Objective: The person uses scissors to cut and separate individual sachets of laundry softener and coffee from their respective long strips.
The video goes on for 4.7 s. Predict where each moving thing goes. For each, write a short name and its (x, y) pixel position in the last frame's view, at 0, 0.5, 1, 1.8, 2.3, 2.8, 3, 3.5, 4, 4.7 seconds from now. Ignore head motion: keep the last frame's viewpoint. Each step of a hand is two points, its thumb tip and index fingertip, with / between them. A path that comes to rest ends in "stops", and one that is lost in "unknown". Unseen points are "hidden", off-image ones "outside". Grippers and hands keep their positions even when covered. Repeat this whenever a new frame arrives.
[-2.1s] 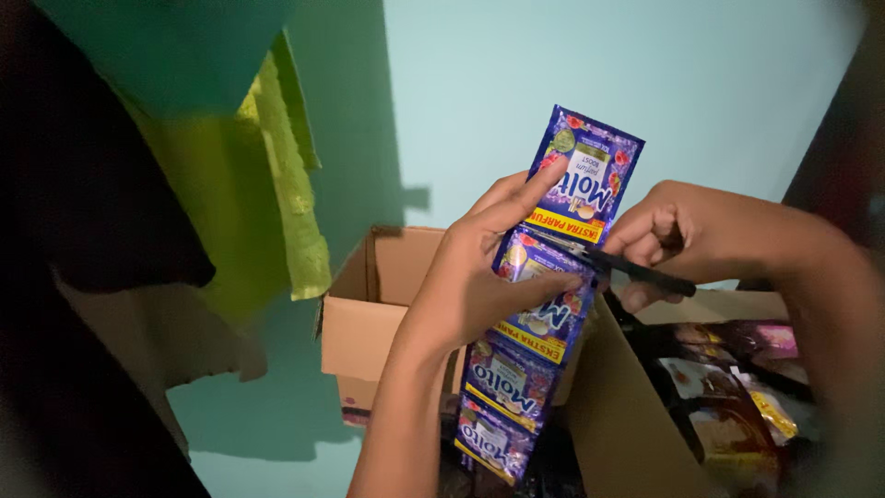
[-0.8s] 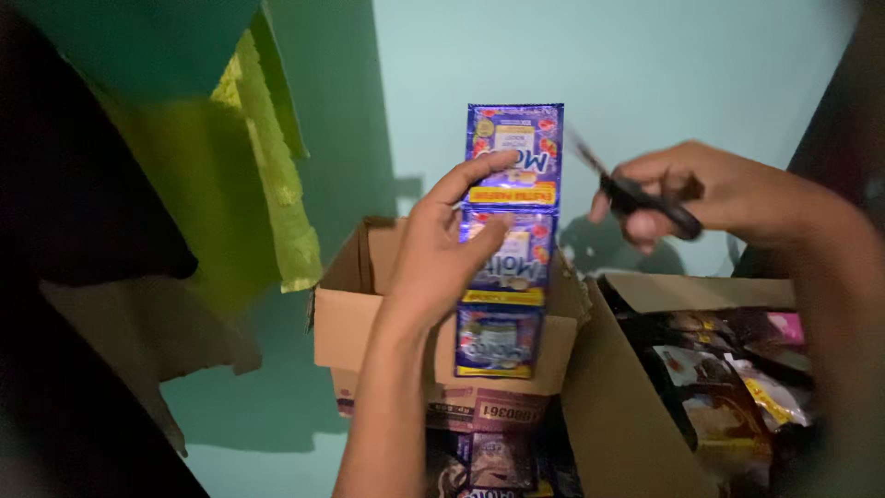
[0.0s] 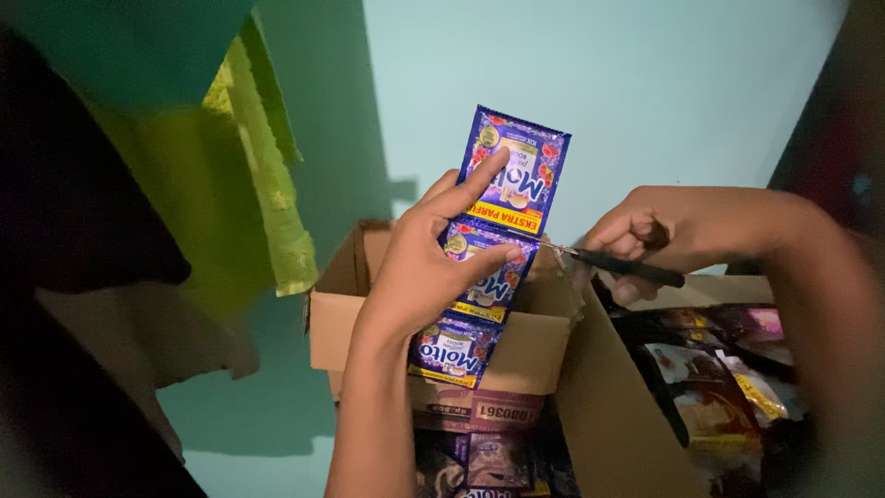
black-handled scissors: (603, 260) (601, 256) (598, 260) (593, 266) (574, 165) (616, 224) (612, 264) (604, 264) (609, 258) (616, 249)
purple Molto sachet strip: (489, 255) (484, 252) (502, 264) (497, 333) (527, 277) (503, 220) (500, 221) (510, 223) (513, 219) (512, 212)
left hand: (525, 259)/(511, 146) (516, 260)/(500, 148) (540, 274)/(527, 150) (551, 302)/(538, 151) (539, 207)/(492, 160) (503, 249)/(513, 173) (508, 248)/(511, 169) (514, 261)/(524, 167) (522, 260)/(527, 163) (520, 251)/(519, 155)
right hand: (605, 250)/(638, 266) (641, 281)/(590, 271) (626, 296)/(609, 282) (613, 278)/(604, 288) (552, 214)/(550, 202) (629, 266)/(595, 248) (637, 304)/(634, 296) (619, 304)/(585, 287) (626, 300)/(591, 280) (623, 297)/(601, 271)

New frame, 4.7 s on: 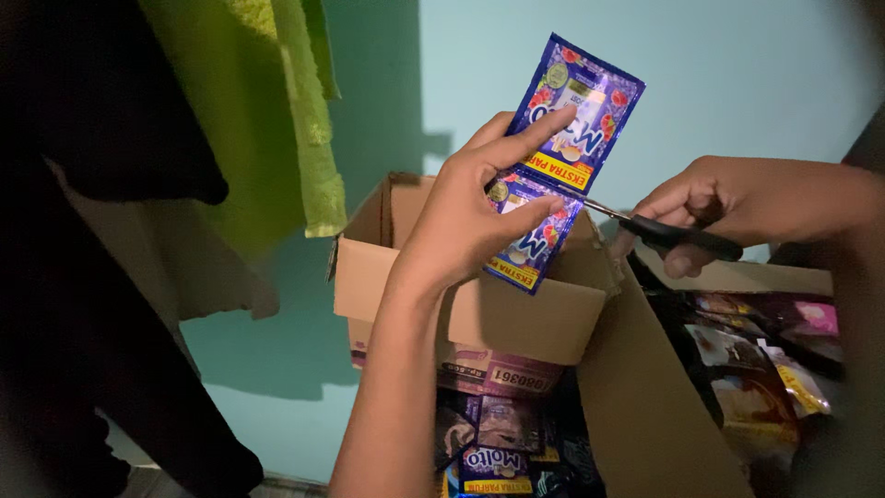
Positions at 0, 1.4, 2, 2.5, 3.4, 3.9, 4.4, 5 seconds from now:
black-handled scissors: (653, 228) (634, 229) (635, 229) (620, 245) (697, 270) (677, 333) (760, 208) (708, 303)
purple Molto sachet strip: (557, 173) (575, 188) (542, 268) (514, 288) hidden hidden hidden hidden
purple Molto sachet: hidden hidden (610, 130) (574, 139) hidden hidden hidden hidden
brown Royale sachet strip: (741, 387) (741, 387) (741, 387) (741, 387) (741, 387) (741, 387) (741, 387) (596, 161)
left hand: (560, 215)/(574, 111) (586, 238)/(599, 113) (584, 272)/(608, 121) (555, 304)/(579, 126) (510, 230)/(480, 225) (580, 250)/(570, 245) (765, 372)/(701, 342) outside
right hand: (655, 277)/(632, 250) (640, 271)/(618, 242) (656, 247)/(629, 240) (645, 271)/(586, 250) (742, 310)/(705, 281) (694, 395)/(671, 320) (714, 242)/(725, 215) (706, 371)/(698, 323)

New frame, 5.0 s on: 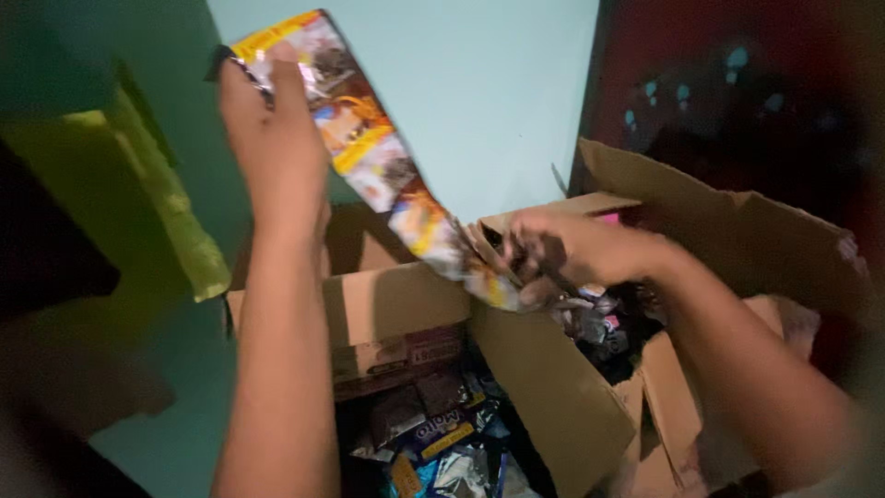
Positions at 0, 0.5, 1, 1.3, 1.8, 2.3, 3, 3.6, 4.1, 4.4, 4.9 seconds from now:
black-handled scissors: (501, 249) (465, 106) (512, 141) (457, 176) (450, 255) (448, 226) (418, 258) (436, 266) (449, 273) (457, 279) (440, 270)
brown Royale sachet strip: (380, 173) (456, 191) (327, 224) (390, 322) (346, 305) (330, 329) (365, 303) (329, 307) (344, 293) (345, 309) (343, 307)
left hand: (287, 58)/(278, 51) (416, 146)/(403, 122) (326, 164)/(258, 103) (360, 187)/(360, 161) (343, 241)/(302, 159) (329, 214)/(342, 184) (374, 227)/(378, 216) (332, 251)/(339, 197) (365, 267)/(362, 195) (375, 273)/(377, 195) (355, 244)/(348, 203)
right hand: (515, 297)/(501, 265) (439, 136)/(443, 119) (481, 183)/(493, 175) (443, 226)/(451, 200) (447, 292)/(442, 260) (437, 261)/(438, 234) (433, 275)/(403, 251) (455, 285)/(427, 267) (462, 300)/(427, 280) (464, 310)/(440, 280) (454, 302)/(421, 279)

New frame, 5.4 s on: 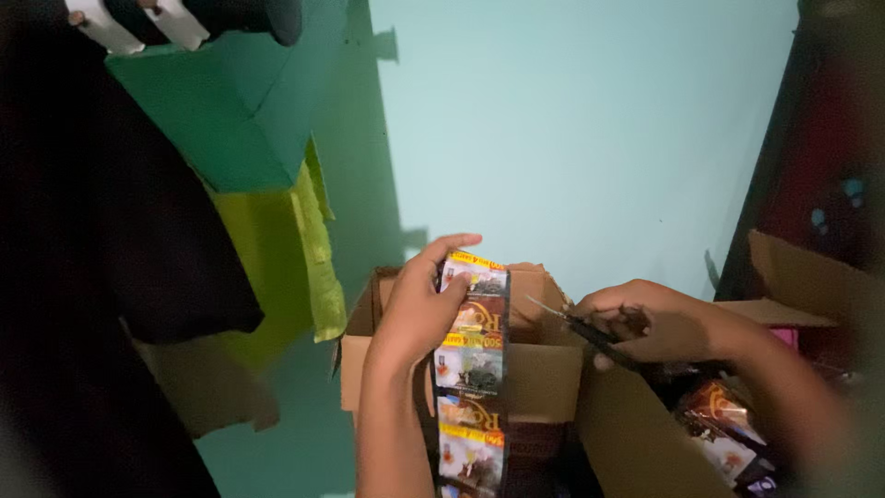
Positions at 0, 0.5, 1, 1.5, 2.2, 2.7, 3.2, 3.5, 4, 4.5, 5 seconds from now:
black-handled scissors: (581, 328) (521, 254) (559, 295) (599, 298) (596, 282) (596, 280) (590, 285) (592, 288) (583, 287) stops
brown Royale sachet strip: (472, 371) (477, 373) (483, 352) (491, 326) (495, 335) (494, 332) (500, 338) (510, 341) (512, 346) stops
left hand: (469, 277)/(475, 233) (462, 295)/(454, 267) (493, 281)/(481, 224) (507, 283)/(498, 202) (521, 286)/(512, 206) (520, 287)/(512, 203) (527, 296)/(525, 210) (536, 301)/(535, 209) (533, 314)/(536, 215) stops
right hand: (594, 366)/(565, 338) (543, 293)/(519, 274) (570, 326)/(546, 299) (622, 321)/(575, 299) (610, 298)/(571, 272) (614, 296)/(575, 268) (614, 300)/(574, 275) (612, 296)/(574, 275) (610, 299)/(567, 284) (601, 298)/(568, 290) (596, 289)/(570, 288)

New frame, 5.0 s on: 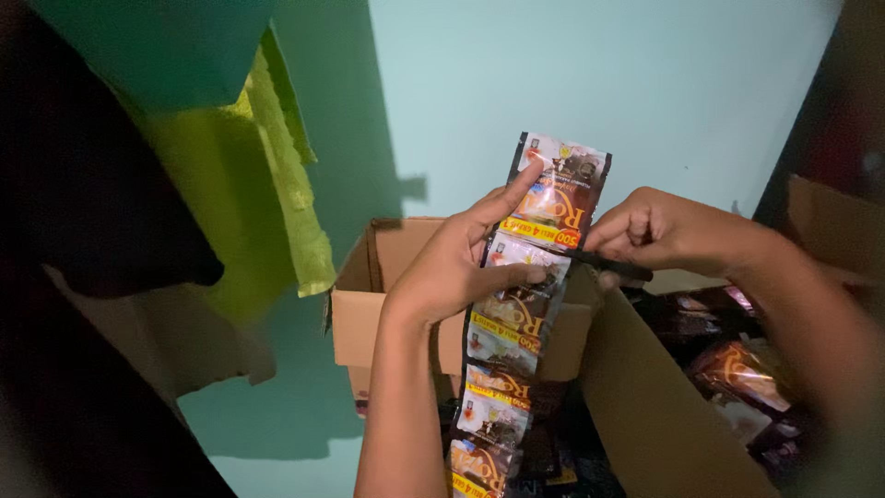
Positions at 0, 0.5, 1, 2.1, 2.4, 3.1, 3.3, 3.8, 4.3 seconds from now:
black-handled scissors: (595, 260) (585, 226) (651, 135) (621, 235) (621, 237) (619, 240) (624, 239) (619, 244) (613, 244)
brown Royale sachet strip: (513, 318) (501, 358) (541, 316) (490, 285) (488, 285) (502, 290) (508, 287) (513, 298) (517, 300)
left hand: (539, 285)/(542, 166) (522, 251)/(488, 149) (541, 280)/(514, 157) (522, 238)/(513, 142) (524, 243)/(519, 144) (541, 254)/(538, 143) (544, 253)/(541, 141) (548, 267)/(551, 145) (551, 272)/(545, 141)
right hand: (609, 255)/(580, 254) (585, 250)/(563, 239) (612, 181)/(603, 155) (624, 251)/(596, 233) (627, 251)/(600, 229) (632, 254)/(607, 230) (635, 249)/(604, 229) (632, 261)/(603, 233) (629, 266)/(588, 250)

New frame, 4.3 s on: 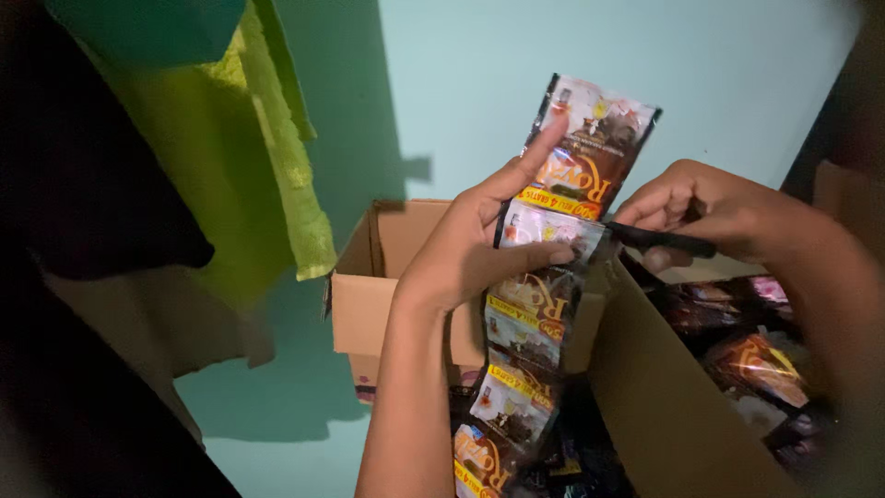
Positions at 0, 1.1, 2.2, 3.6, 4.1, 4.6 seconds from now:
black-handled scissors: (633, 235) (608, 240) (663, 206) (637, 230) (625, 233) (628, 240)
brown Royale sachet strip: (534, 293) (516, 348) (505, 275) (514, 276) (520, 284) (528, 290)
brown Royale sachet: (589, 148) (538, 144) hidden hidden hidden hidden
left hand: (571, 264)/(571, 120) (559, 257)/(523, 113) (523, 216)/(521, 110) (550, 245)/(545, 120) (557, 263)/(558, 124) (570, 276)/(573, 124)
right hand: (649, 258)/(605, 240) (627, 253)/(599, 244) (664, 224)/(643, 204) (664, 245)/(620, 224) (656, 244)/(618, 225) (641, 251)/(604, 232)

